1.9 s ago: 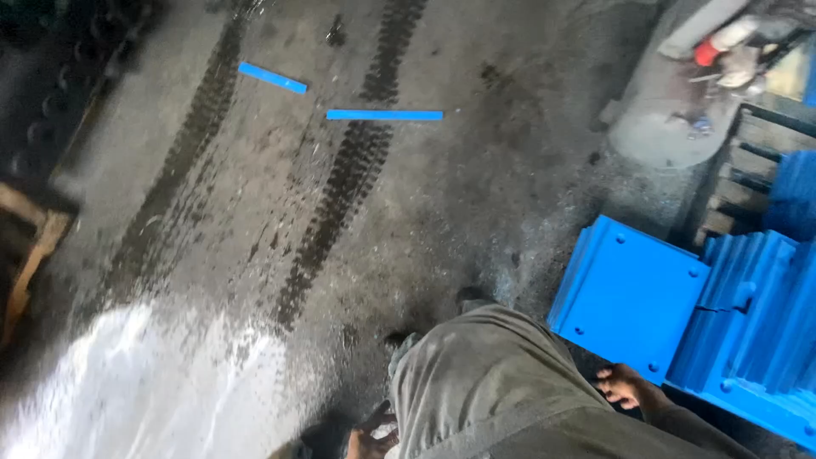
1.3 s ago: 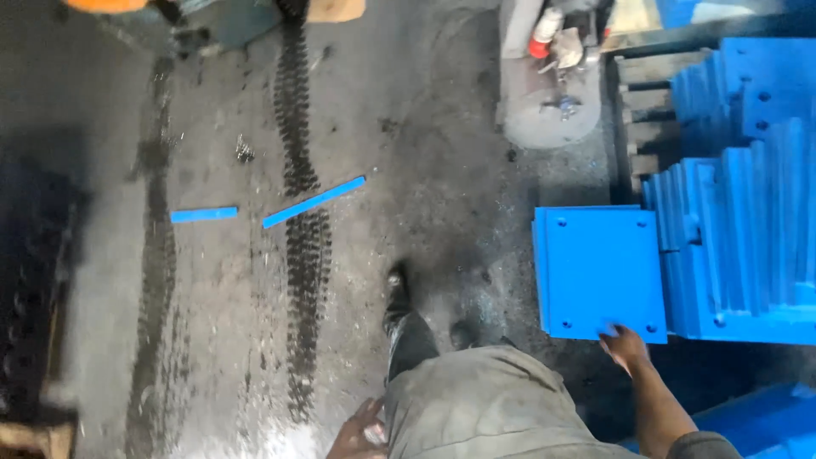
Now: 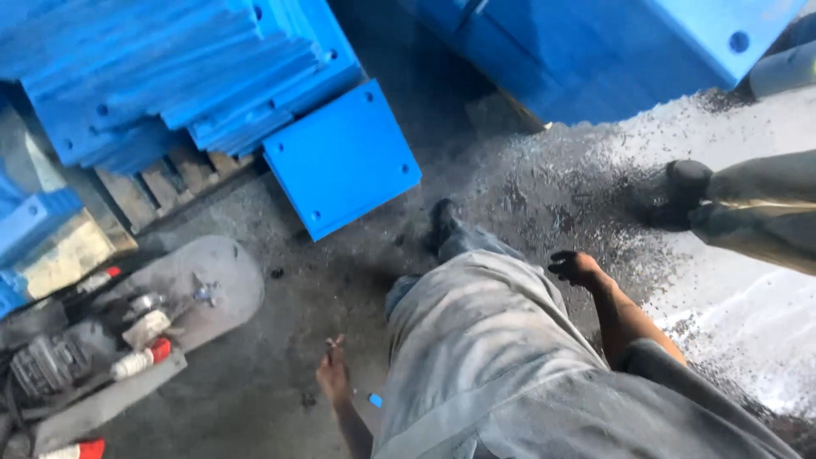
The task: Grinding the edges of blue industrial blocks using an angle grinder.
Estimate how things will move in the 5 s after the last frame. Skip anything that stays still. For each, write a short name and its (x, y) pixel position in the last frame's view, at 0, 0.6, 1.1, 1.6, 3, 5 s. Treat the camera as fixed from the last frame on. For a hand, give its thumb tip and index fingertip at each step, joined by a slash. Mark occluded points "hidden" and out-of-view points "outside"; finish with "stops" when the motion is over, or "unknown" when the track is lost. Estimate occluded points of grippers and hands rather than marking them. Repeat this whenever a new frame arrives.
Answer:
left hand: (332, 347)/(334, 337) (348, 254)/(345, 243) (349, 191)/(348, 185) (402, 144)/(397, 140) outside/(410, 1) outside
right hand: (550, 266)/(551, 256) (571, 267)/(572, 262) (558, 236)/(561, 231) (597, 188)/(597, 185) (545, 186)/(549, 188) (689, 343)/(669, 348)

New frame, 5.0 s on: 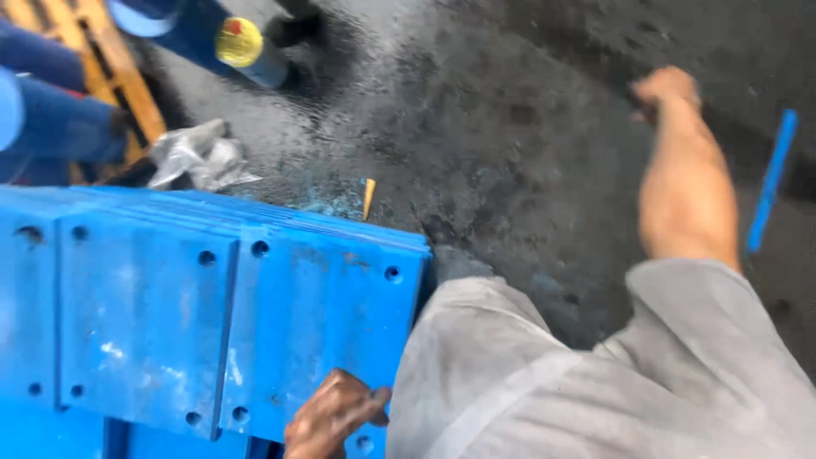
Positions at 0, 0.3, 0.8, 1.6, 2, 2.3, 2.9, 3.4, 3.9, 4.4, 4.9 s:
left hand: (372, 439)/(373, 379) (373, 370)/(363, 344) (374, 352)/(367, 339) (363, 359)/(359, 347) (375, 344)/(379, 333) (375, 342)/(381, 336) (386, 356)/(385, 357) (392, 375)/(381, 368) (440, 401)/(434, 389) (439, 384)/(438, 371) (490, 342)/(471, 310)
right hand: (613, 88)/(626, 102) (558, 150)/(558, 143) (463, 144)/(461, 135) (489, 198)/(488, 190) (485, 193)/(482, 185) (483, 190)/(481, 183) (481, 186)/(477, 176) (488, 175)/(483, 164) (552, 194)/(548, 182) (539, 180)/(537, 171) (497, 111)/(491, 100)

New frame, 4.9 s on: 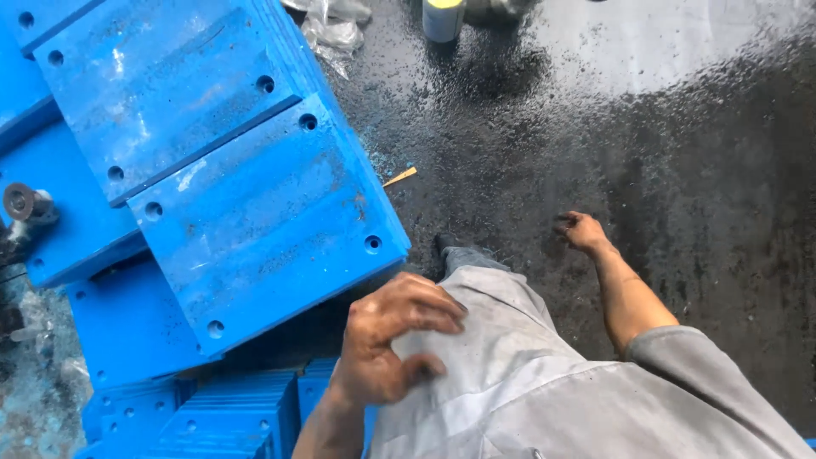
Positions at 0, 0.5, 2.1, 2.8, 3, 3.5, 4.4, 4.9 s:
left hand: (455, 372)/(455, 339) (561, 439)/(567, 401) (403, 422)/(399, 418) outside outside (314, 453)/(321, 447) outside outside
right hand: (557, 231)/(560, 220) (564, 250)/(564, 244) (457, 231)/(450, 226) (473, 278)/(473, 268) (472, 279)/(473, 266) (466, 268)/(469, 255) (471, 288)/(465, 288) (397, 319)/(395, 312)

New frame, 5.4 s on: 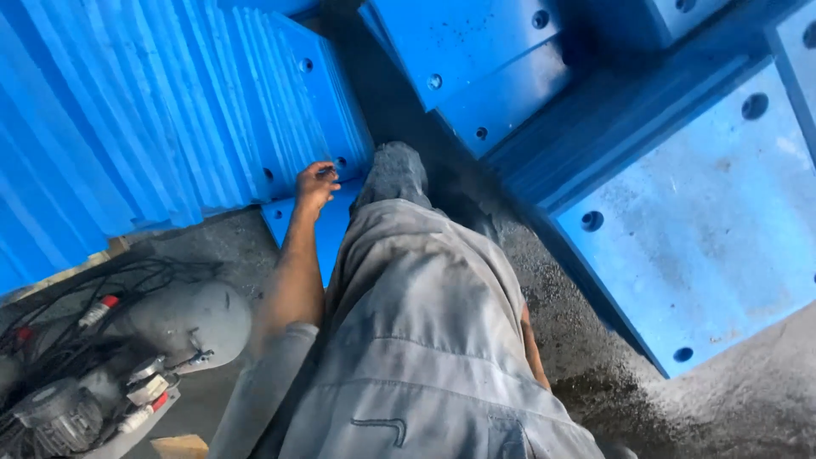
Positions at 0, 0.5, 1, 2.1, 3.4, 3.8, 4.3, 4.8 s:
left hand: (332, 168)/(333, 163) (304, 95)/(306, 92) outside outside outside outside outside outside
right hand: (532, 303)/(526, 288) (471, 271)/(470, 260) (467, 190)/(472, 184) (339, 148)/(351, 158) (352, 135)/(361, 147) (269, 66)/(285, 85) (325, 99)/(343, 107) (255, 62)/(265, 61)

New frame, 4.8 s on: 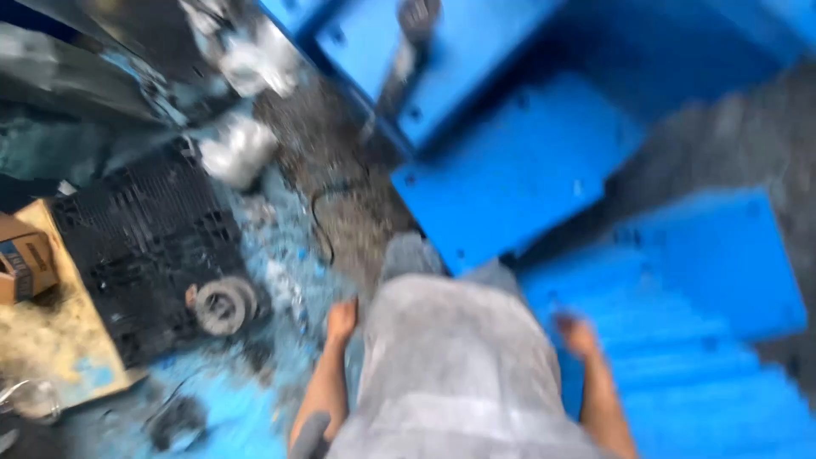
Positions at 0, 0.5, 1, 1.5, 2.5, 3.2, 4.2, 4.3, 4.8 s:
angle grinder: (405, 61) (405, 61) (405, 61) (405, 61) (398, 99) (423, 349) (383, 334) (377, 325) (365, 318)
blue plate with corner holes and dark specks: (491, 179) (491, 179) (491, 179) (491, 179) (491, 179) (491, 179) (491, 179) (491, 179) (478, 191)
left hand: (359, 297)/(355, 308) (343, 237)/(345, 232) (319, 279)/(324, 287) (366, 174)/(362, 166) (381, 120)/(379, 106) (424, 318)/(431, 302) unknown
right hand: (559, 322)/(554, 314) (547, 338)/(552, 328) (442, 399)/(447, 390) (529, 349)/(539, 345) (453, 267)/(444, 258) (420, 348)/(416, 339) (389, 332)/(391, 325) (382, 326)/(385, 319) (377, 321)/(380, 314)

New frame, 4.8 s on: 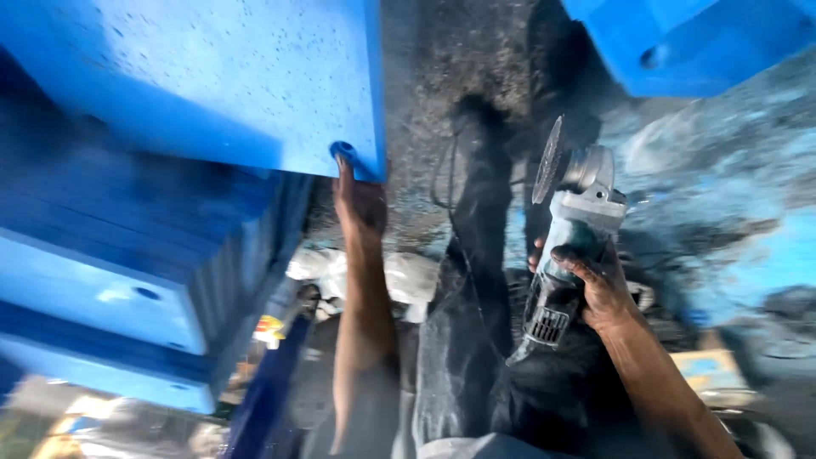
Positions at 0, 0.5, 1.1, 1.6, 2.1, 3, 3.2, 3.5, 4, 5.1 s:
angle grinder: (574, 236) (578, 210) (239, 272) (209, 281) (215, 288) (259, 306) (259, 306) (259, 306) hidden hidden
blue plate with corner holes and dark specks: (217, 77) (308, 131) (308, 131) outside outside outside outside hidden outside hidden
left hand: (336, 166)/(348, 153) (537, 325)/(496, 256) (215, 327)/(199, 333) (183, 292)/(158, 328) (170, 309)/(152, 338) outside outside unknown
right hand: (558, 259)/(553, 225) (519, 270)/(522, 209) (360, 144)/(338, 116) outside outside unknown

